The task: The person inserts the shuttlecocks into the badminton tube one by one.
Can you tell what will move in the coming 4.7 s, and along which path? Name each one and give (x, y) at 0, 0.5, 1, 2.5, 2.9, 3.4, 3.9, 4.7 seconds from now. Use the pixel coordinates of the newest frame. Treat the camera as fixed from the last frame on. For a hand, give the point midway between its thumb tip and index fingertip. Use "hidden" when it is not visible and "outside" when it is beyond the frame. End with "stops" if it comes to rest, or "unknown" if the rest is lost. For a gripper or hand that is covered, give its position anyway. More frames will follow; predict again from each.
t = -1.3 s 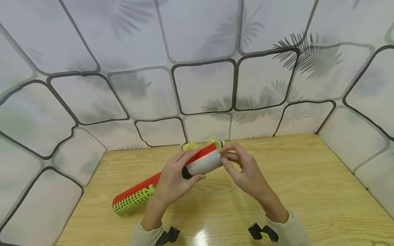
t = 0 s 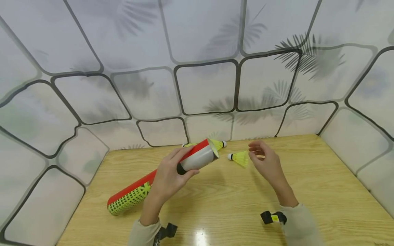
yellow shuttlecock: (239, 158) (237, 158) (237, 161) (241, 145) (234, 145) (224, 147) (223, 149) hidden
right hand: (248, 149) (240, 157) (242, 157) (247, 144) (240, 146) (229, 151) (224, 154) (224, 158)

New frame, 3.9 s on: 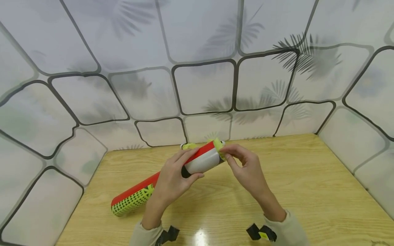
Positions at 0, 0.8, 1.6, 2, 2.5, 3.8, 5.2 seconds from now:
red badminton tube: (168, 178) (167, 178) (157, 178) (143, 179) (128, 183) (131, 183) (160, 179)
yellow shuttlecock: (190, 146) (190, 146) (190, 146) (190, 146) (190, 146) (191, 146) (223, 140)
left hand: (202, 163) (202, 163) (190, 159) (175, 154) (162, 153) (165, 154) (194, 159)
right hand: (222, 154) (222, 157) (224, 144) (213, 148) (191, 149) (197, 144) (237, 139)

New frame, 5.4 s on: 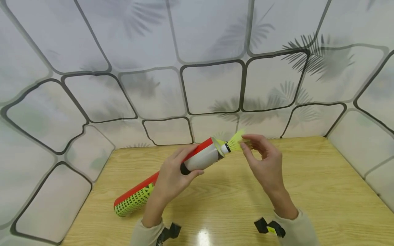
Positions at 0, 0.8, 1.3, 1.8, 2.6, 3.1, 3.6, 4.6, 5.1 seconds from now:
red badminton tube: (169, 177) (171, 178) (171, 177) (170, 176) (167, 175) (147, 178) (146, 177) (148, 178) (152, 177)
yellow shuttlecock: (233, 143) (223, 145) (221, 144) (220, 146) hidden hidden hidden hidden hidden
yellow shuttlecock: (220, 143) (220, 143) (220, 143) (220, 143) (220, 143) (220, 143) (218, 143) (237, 148) (244, 144)
left hand: (202, 159) (204, 160) (205, 160) (204, 160) (200, 160) (180, 152) (179, 152) (181, 153) (185, 154)
right hand: (241, 141) (227, 148) (223, 151) (221, 153) (221, 150) (220, 144) (218, 143) (242, 147) (251, 142)

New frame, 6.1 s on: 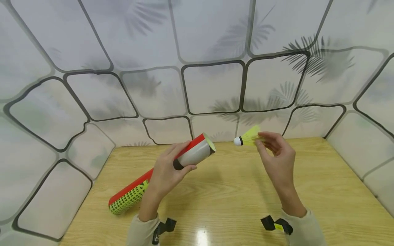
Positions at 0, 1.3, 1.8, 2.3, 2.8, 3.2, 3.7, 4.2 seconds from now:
red badminton tube: (162, 174) (169, 174) (171, 175) (171, 175) (172, 174) (175, 173) (189, 175) (205, 178)
yellow shuttlecock: (247, 137) (227, 145) (222, 145) (221, 145) hidden hidden hidden hidden
left hand: (194, 155) (202, 158) (204, 160) (205, 160) (206, 161) (209, 161) (226, 166) (241, 175)
right hand: (257, 138) (234, 147) (226, 152) (224, 155) (225, 156) (228, 156) (247, 162) (264, 168)

